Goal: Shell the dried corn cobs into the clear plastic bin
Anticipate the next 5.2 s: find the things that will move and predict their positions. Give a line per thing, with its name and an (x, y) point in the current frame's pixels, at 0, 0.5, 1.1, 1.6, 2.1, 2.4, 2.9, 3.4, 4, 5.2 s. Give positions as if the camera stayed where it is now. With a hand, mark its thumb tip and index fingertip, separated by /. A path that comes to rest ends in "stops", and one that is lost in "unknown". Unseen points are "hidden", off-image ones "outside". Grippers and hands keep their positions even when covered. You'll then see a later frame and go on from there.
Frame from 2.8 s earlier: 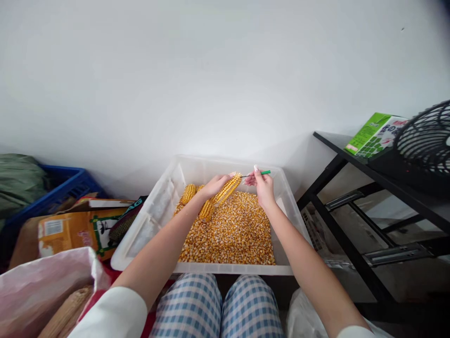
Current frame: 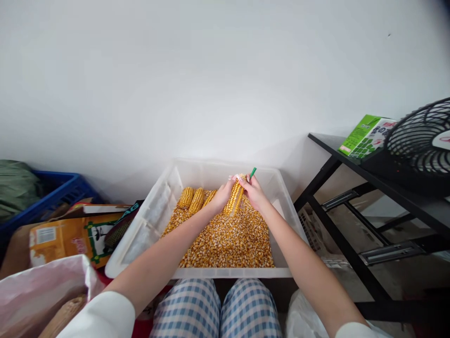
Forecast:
dried yellow corn cob: (235, 196) (234, 190) (232, 192) (232, 195) (232, 194) (232, 195) (229, 190) (229, 188) (229, 186) (223, 193)
green-handled screwdriver: (250, 176) (262, 172) (255, 173) (254, 174) (255, 176) (254, 174) (252, 174) (252, 175) (250, 178) (245, 179)
right hand: (240, 179)/(245, 180) (269, 165)/(260, 173) (256, 169)/(250, 175) (254, 170)/(249, 178) (254, 170)/(251, 180) (255, 169)/(251, 176) (252, 171)/(245, 174) (251, 171)/(246, 173) (248, 173)/(246, 176) (244, 181)/(242, 188)

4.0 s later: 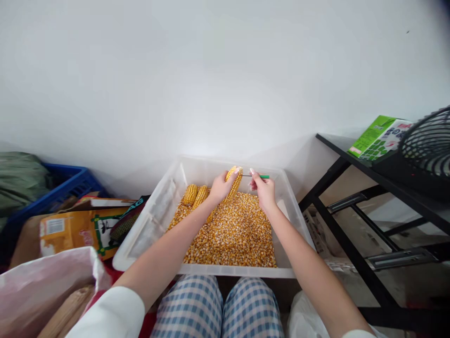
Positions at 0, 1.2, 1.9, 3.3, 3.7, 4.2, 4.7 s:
dried yellow corn cob: (234, 184) (228, 192) (238, 192) stops
left hand: (236, 174)/(236, 177) (231, 176)/(234, 187) (238, 174)/(247, 182) (239, 175)/(246, 179) stops
right hand: (255, 171)/(252, 174) (249, 179)/(247, 187) (244, 179)/(251, 182) (245, 180)/(248, 184) (245, 177)/(249, 182) (243, 179)/(248, 182) (240, 183)/(246, 184)

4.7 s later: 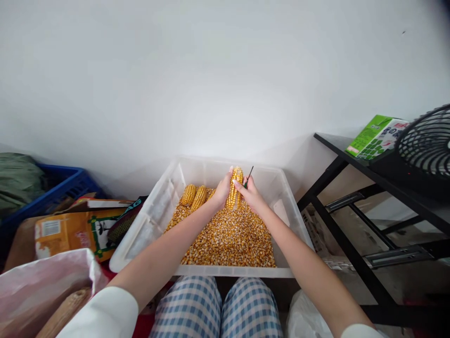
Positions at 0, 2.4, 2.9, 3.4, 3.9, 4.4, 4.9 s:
dried yellow corn cob: (235, 189) (227, 182) (224, 183) (229, 178) (231, 176) (226, 175) (226, 176)
green-handled screwdriver: (247, 179) (239, 186) (238, 188) (237, 187) (247, 182) (234, 192) (232, 197)
left hand: (232, 171)/(244, 179) (219, 162)/(234, 170) (220, 163)/(235, 174) unknown
right hand: (238, 183)/(244, 184) (228, 194)/(232, 189) (227, 199)/(232, 192) (227, 191)/(230, 192) (243, 176)/(241, 185) (228, 196)/(234, 197) (229, 188)/(231, 197)

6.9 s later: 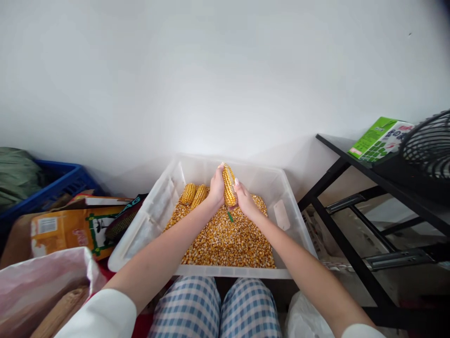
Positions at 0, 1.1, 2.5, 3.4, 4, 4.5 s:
dried yellow corn cob: (230, 186) (237, 190) (237, 191) stops
right hand: (237, 182)/(229, 184) (245, 179)/(234, 182) (246, 177)/(234, 179) (242, 178)/(239, 176) (240, 181)/(238, 176) (236, 185)/(237, 179)

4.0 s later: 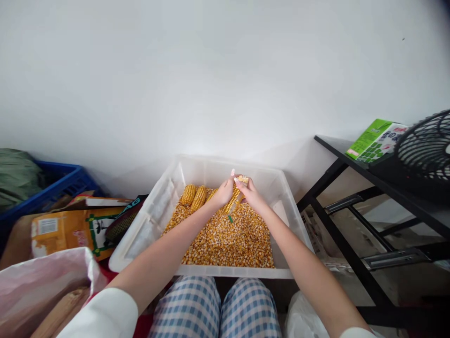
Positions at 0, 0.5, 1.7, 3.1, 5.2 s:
dried yellow corn cob: (236, 195) (235, 195) (231, 187) (229, 191) (233, 191)
left hand: (235, 173)/(246, 177) (233, 173)/(244, 178) (226, 166)/(237, 176) (222, 170)/(228, 178) (236, 173)/(237, 174)
right hand: (239, 181)/(237, 177) (235, 185)/(236, 179) (234, 187)/(234, 171) (229, 187)/(226, 182) (247, 182)/(237, 183)

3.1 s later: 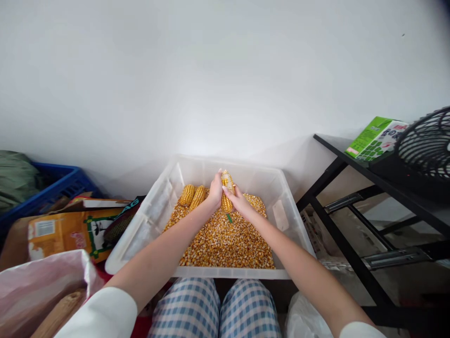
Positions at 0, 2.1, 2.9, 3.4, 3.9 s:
left hand: (221, 170)/(227, 178) (234, 173)/(236, 173) (231, 172)/(234, 176) (229, 171)/(231, 176) unknown
right hand: (227, 188)/(224, 182) (246, 182)/(236, 183) (244, 180)/(233, 183) (239, 184)/(230, 189) (249, 176)/(234, 182)

